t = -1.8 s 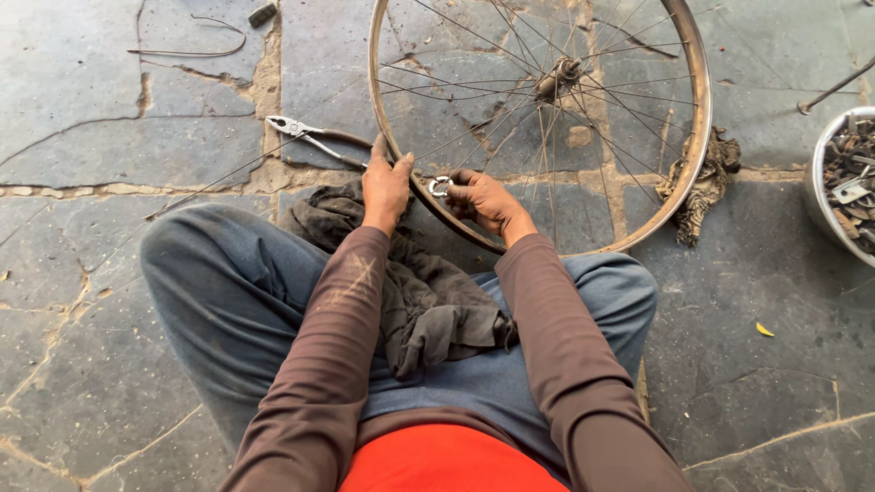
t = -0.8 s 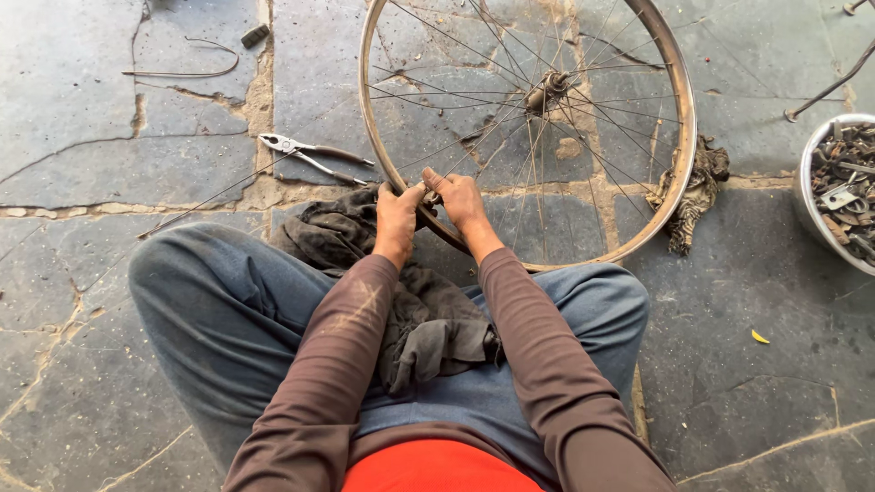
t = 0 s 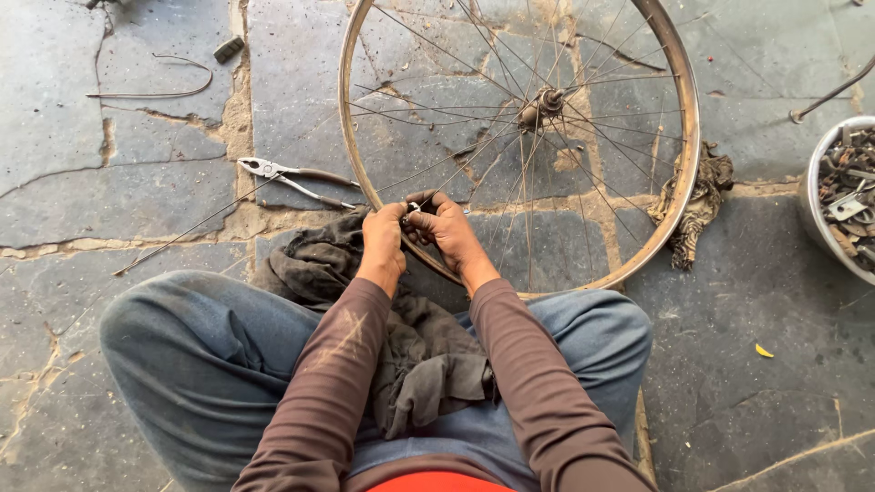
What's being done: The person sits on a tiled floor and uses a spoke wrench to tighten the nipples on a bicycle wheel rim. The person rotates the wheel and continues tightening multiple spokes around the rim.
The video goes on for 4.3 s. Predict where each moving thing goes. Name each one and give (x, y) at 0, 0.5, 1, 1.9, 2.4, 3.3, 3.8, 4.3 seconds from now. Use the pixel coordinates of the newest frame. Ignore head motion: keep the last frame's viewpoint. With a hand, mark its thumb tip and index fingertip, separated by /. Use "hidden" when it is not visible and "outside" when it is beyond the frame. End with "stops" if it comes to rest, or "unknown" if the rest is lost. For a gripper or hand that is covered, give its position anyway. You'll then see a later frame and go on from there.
round silver spoke wrench: (410, 212) (408, 219) (407, 216) (434, 209) (445, 204) (432, 207) (430, 218) (427, 216)
left hand: (401, 202)/(406, 207) (388, 188)/(374, 201) (370, 188)/(391, 198) (385, 178)/(393, 188) (398, 187)/(396, 191) (399, 185)/(397, 187) (399, 184)/(396, 188) (395, 178)/(397, 186)
right hand: (412, 212)/(410, 199) (396, 200)/(416, 209) (401, 194)/(403, 198) (435, 199)/(432, 199) (448, 200)/(445, 194) (440, 215)/(423, 193) (436, 213)/(420, 209) (423, 201)/(429, 216)

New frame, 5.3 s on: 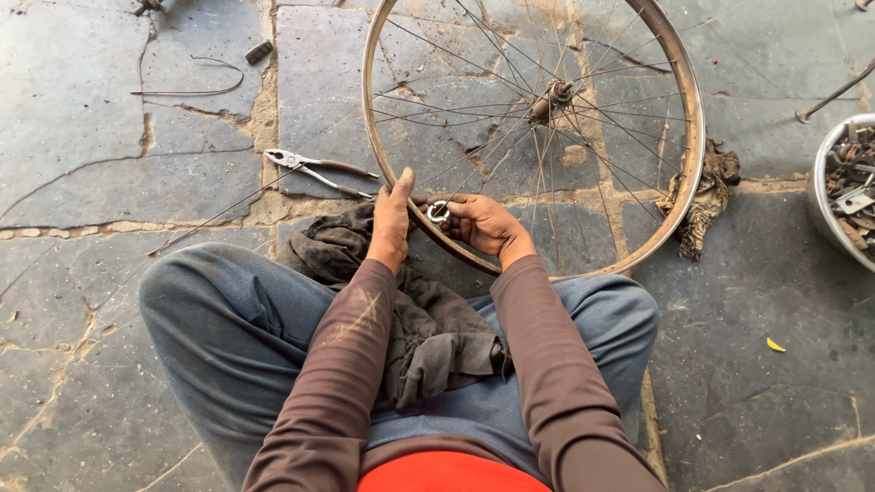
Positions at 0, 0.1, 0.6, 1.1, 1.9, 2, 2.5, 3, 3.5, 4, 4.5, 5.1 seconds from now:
rusty spoked bicycle wheel: (537, 105) (539, 106) (534, 109) (546, 104) (544, 111) (537, 117) (539, 108) (544, 107) (541, 102) (544, 107) (550, 124) (550, 133)
round silver spoke wrench: (439, 210) (440, 211) (452, 221) (450, 213) (445, 211) (445, 211) (459, 228) (464, 207) (457, 208) (438, 206) (447, 218) (432, 218)
left hand: (407, 173)/(409, 179) (413, 179)/(410, 180) (439, 202)/(417, 188) (440, 203)/(433, 199) (433, 194)/(426, 195) (428, 183)/(427, 189) (436, 186)/(429, 197) (443, 179)/(444, 191) (443, 198)/(439, 198) (429, 195)/(433, 201) (430, 199)/(430, 198) (423, 205)/(416, 207)
right hand: (452, 201)/(439, 204) (450, 199)/(442, 207) (445, 188)/(463, 208) (459, 204)/(448, 189) (447, 208)/(448, 197) (448, 200)/(453, 199) (455, 200)/(455, 207) (479, 187)/(468, 195) (461, 190)/(466, 192) (446, 204)/(445, 191) (443, 193)/(451, 199) (439, 203)/(438, 203)

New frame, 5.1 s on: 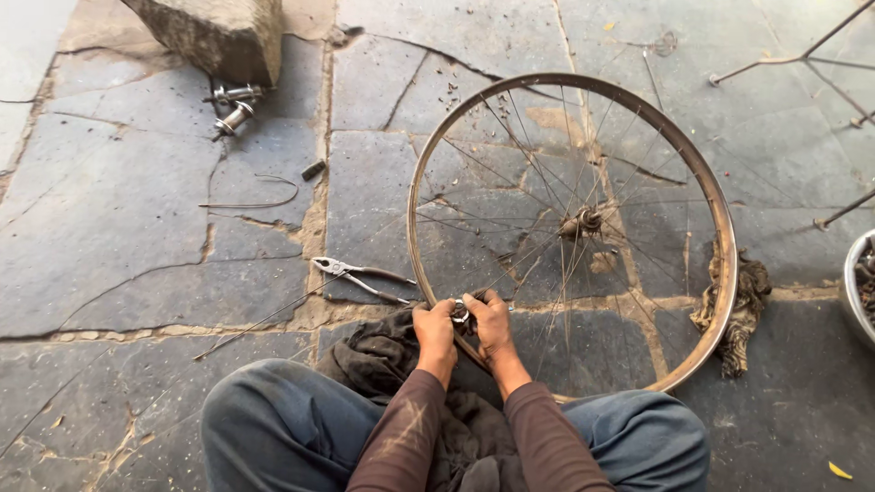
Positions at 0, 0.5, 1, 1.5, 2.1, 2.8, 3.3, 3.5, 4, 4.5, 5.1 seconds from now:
round silver spoke wrench: (459, 312) (460, 315) (461, 309) (462, 317) (457, 312) (458, 320) (472, 302) (473, 304) (466, 308) (477, 308) (474, 303)
right hand: (467, 297)/(465, 296) (458, 317)/(452, 302) (462, 304)/(458, 297) (459, 293)/(463, 303) (467, 316)/(457, 295) (457, 300)/(462, 306) (486, 289)/(476, 279) (480, 301)/(475, 279) (464, 287)/(479, 284) (485, 291)/(477, 285) (476, 295)/(476, 295)

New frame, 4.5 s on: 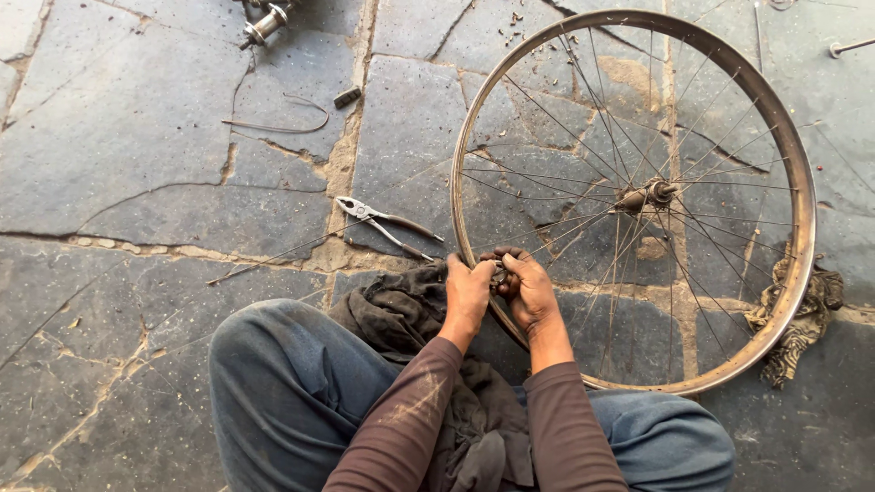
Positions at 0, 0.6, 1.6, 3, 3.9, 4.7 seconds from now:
right hand: (509, 257)/(502, 250) (499, 259)/(498, 260) (492, 246)/(493, 269) (501, 262)/(492, 252) (496, 268)/(485, 257) (495, 254)/(487, 254)

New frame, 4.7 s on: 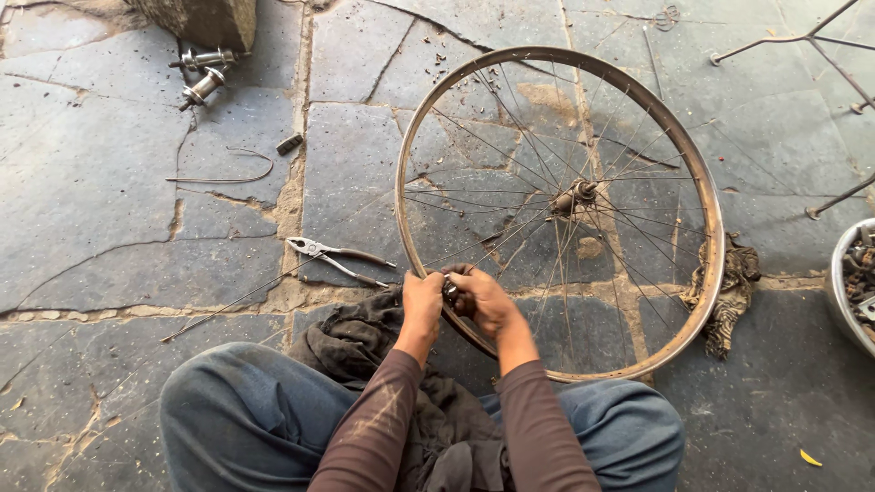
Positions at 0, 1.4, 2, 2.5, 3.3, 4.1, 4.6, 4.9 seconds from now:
left hand: (437, 275)/(435, 274) (428, 260)/(426, 267) (438, 273)/(435, 273) (432, 271)/(431, 271) (438, 269)/(425, 270) (438, 261)/(424, 265) (442, 273)/(445, 274) (431, 257)/(428, 264)

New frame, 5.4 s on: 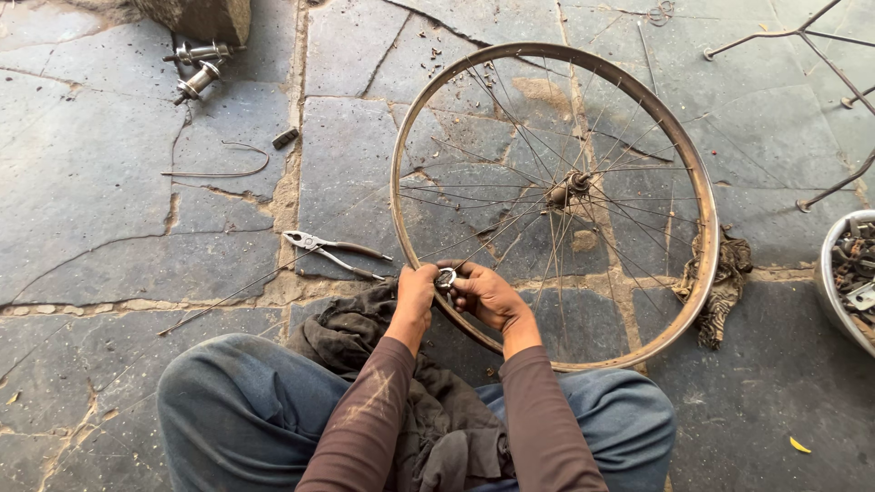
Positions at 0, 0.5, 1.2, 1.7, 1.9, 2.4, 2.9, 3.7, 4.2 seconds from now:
left hand: (434, 269)/(438, 272) (433, 262)/(434, 266) (431, 264)/(427, 267) (428, 260)/(420, 264) (425, 259)/(423, 262) (431, 265)/(423, 259) (426, 251)/(420, 258) (431, 259)/(429, 265) (430, 259)/(426, 263)
right hand: (455, 276)/(443, 268) (446, 249)/(451, 275) (446, 253)/(446, 276) (447, 268)/(443, 272) (439, 256)/(449, 282) (446, 255)/(445, 274) (438, 257)/(449, 280) (445, 273)/(441, 264) (441, 269)/(443, 273)

